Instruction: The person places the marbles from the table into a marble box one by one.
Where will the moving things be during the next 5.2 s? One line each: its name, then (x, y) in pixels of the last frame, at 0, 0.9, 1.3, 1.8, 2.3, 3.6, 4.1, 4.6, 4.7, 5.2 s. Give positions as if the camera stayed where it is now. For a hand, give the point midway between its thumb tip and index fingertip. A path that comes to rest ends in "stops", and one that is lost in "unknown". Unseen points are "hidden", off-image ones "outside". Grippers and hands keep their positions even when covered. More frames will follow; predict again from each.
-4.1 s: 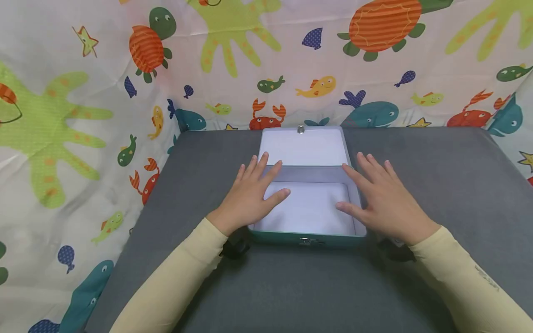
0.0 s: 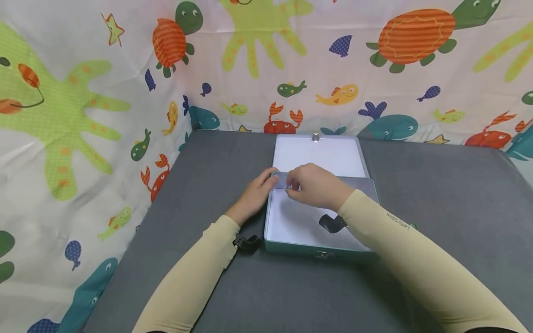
blue glass marble: (289, 188) (284, 198) (282, 199) (283, 204) stops
right hand: (290, 191) (283, 201) (283, 201) (284, 195) (302, 193) (389, 204) (398, 214) (393, 218) (393, 218) (394, 213)

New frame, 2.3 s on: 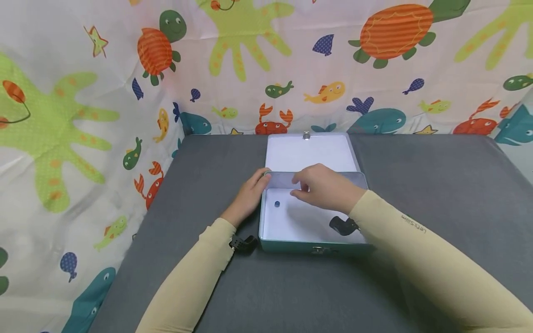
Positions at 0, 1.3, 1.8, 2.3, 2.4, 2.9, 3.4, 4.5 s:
blue glass marble: (385, 210) (385, 210) (385, 210) (384, 212) (384, 211) (385, 205) (379, 186) (337, 164)
right hand: (294, 191) (378, 197) (388, 207) (384, 211) (384, 211) (385, 206) (380, 187) (339, 166)

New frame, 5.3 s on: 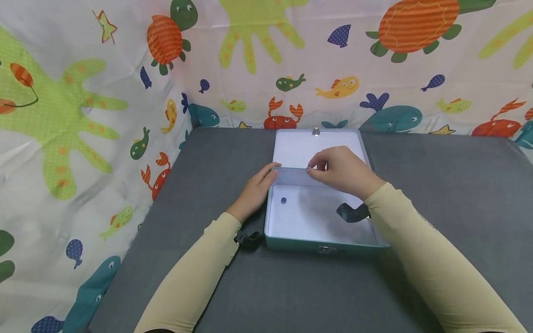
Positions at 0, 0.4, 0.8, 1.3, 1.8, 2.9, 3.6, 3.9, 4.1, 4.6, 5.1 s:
blue glass marble: (309, 169) (297, 177) (294, 184) (297, 194) (301, 198) (305, 205) stops
right hand: (310, 172) (299, 179) (296, 187) (297, 195) (299, 199) (295, 203) (296, 192) (295, 186) (297, 184) (311, 187) (335, 192)

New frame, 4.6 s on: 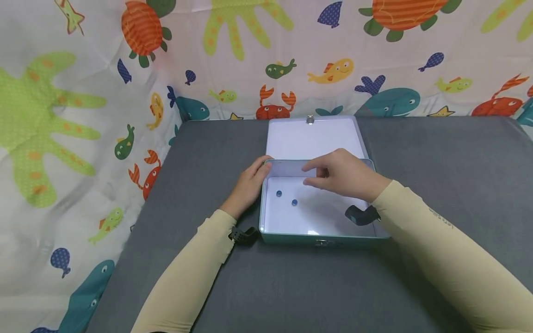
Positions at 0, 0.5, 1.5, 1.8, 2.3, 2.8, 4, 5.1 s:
green glass marble: hidden hidden (400, 208) (400, 208) (400, 208) (400, 206) (404, 188) (376, 163)
right hand: (305, 180) (330, 185) (382, 193) (393, 198) (402, 204) (399, 208) (404, 191) (377, 166)

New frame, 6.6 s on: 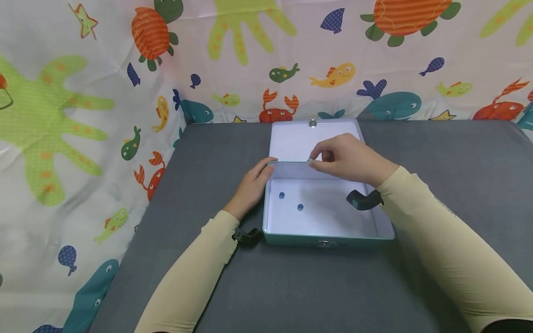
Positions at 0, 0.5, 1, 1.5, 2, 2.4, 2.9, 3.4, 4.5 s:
green glass marble: (310, 161) (294, 165) (289, 171) (288, 183) (291, 189) (291, 193) stops
right hand: (312, 166) (296, 169) (290, 175) (290, 187) (292, 190) (293, 193) (293, 195) (295, 192) (300, 175)

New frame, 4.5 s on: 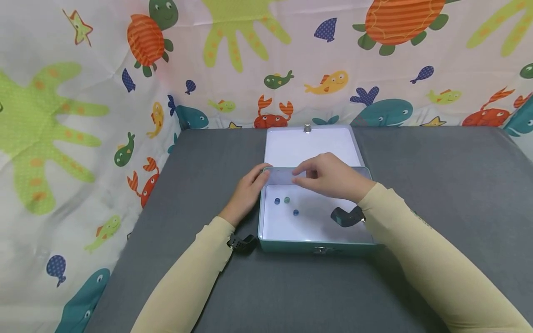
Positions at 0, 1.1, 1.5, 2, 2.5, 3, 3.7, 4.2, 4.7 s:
right hand: (294, 181) (333, 183) (345, 181) (361, 185) (377, 189) (388, 196) (411, 207) (414, 212) (411, 213)

